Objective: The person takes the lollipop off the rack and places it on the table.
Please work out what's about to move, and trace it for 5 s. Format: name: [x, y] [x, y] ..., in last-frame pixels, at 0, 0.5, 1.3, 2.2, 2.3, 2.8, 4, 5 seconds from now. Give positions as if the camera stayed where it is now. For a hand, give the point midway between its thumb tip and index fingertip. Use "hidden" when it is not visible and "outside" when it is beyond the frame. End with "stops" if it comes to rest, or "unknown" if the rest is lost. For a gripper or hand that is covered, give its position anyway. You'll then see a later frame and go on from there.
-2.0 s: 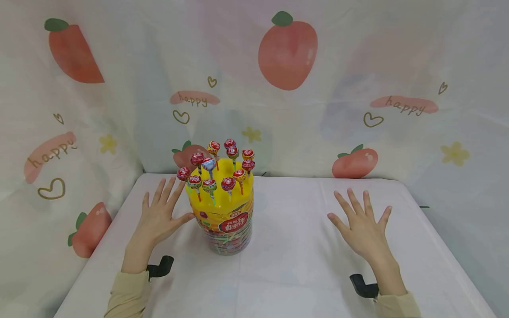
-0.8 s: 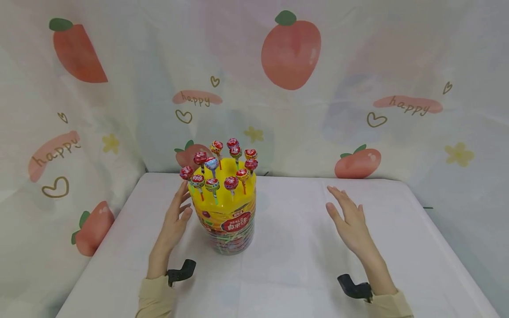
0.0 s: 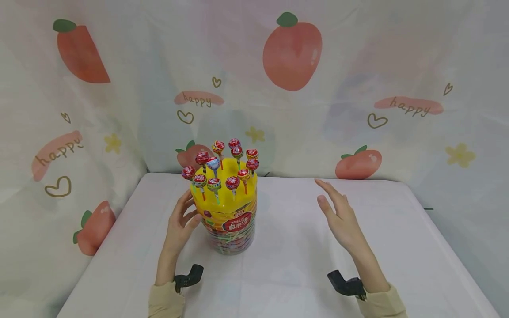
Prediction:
dark red lollipop with yellow stick: [253, 165] [253, 165] [253, 165] [254, 165] [253, 165] [254, 163] [290, 175] [291, 191]
right hand: [324, 188] [307, 187] [285, 173] [264, 165] [263, 165] [264, 164] [298, 174] [299, 190]

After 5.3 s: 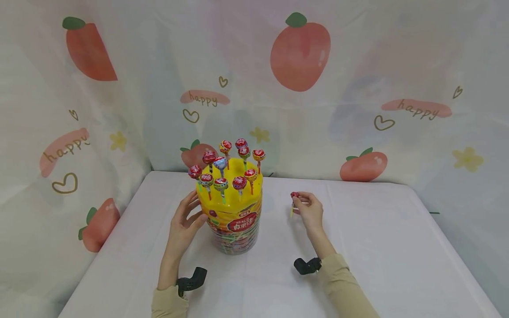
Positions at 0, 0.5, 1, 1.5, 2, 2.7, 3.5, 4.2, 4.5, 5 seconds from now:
dark red lollipop with yellow stick: [294, 195] [289, 198] [288, 202] stops
right hand: [303, 194] [298, 197] [298, 201] [296, 202] [297, 202] [299, 197] [291, 183] [273, 182] [267, 182] [263, 180]

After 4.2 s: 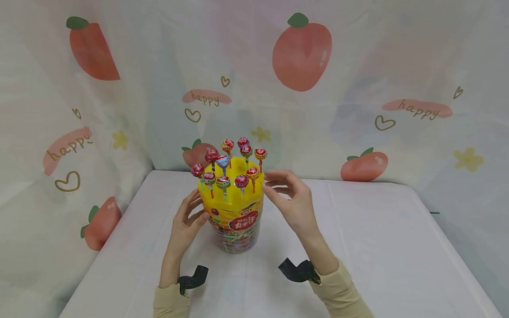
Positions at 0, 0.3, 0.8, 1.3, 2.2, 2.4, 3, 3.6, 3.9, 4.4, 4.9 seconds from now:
orange lollipop with orange stick: [253, 175] [253, 175] [253, 175] [254, 175] [270, 176] [277, 178] [287, 188] [299, 191] [301, 195] [302, 202] [300, 203]
right hand: [274, 181] [268, 181] [264, 179] [264, 178] [278, 179] [284, 181] [294, 191] [307, 196] [310, 200] [311, 206] [311, 207]

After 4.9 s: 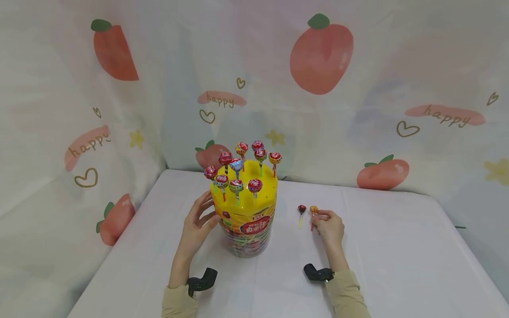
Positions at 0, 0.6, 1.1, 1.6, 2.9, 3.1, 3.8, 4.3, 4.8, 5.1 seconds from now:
magenta lollipop with pale stick: [254, 186] [254, 186] [254, 186] [254, 186] [254, 186] [254, 186] [254, 186] [254, 186] [262, 180] [271, 181]
right hand: [324, 214] [324, 215] [324, 214] [318, 206] [287, 197] [279, 196] [266, 191] [265, 190] [271, 184] [280, 185]

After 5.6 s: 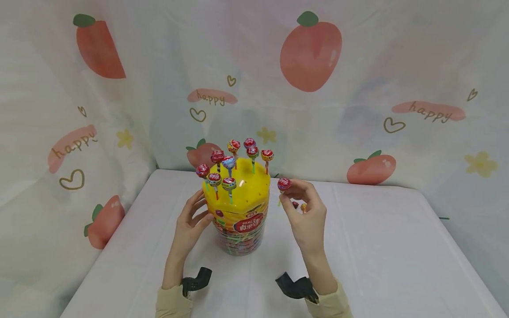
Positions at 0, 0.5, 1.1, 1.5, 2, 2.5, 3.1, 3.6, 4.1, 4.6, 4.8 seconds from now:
magenta lollipop with pale stick: [284, 185] [301, 189] [318, 188] [319, 194] [319, 201] [317, 205] [315, 209] stops
right hand: [293, 188] [308, 192] [325, 192] [327, 198] [328, 204] [326, 209] [326, 213] [326, 213] [329, 210] [325, 203] [325, 200]

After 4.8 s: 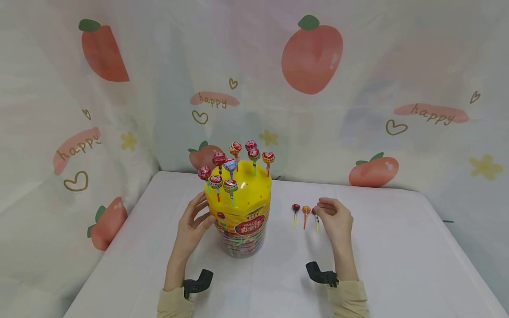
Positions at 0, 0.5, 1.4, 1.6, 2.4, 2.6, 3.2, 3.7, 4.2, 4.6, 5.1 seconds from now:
orange and red wrapped lollipop: [269, 158] [269, 158] [269, 158] [269, 158] [269, 158] [269, 158] [269, 157] [276, 150] [289, 160] [302, 172] [311, 183]
right hand: [327, 203] [319, 194] [285, 175] [281, 171] [278, 167] [278, 166] [277, 165] [284, 158] [297, 168] [308, 180] [318, 190]

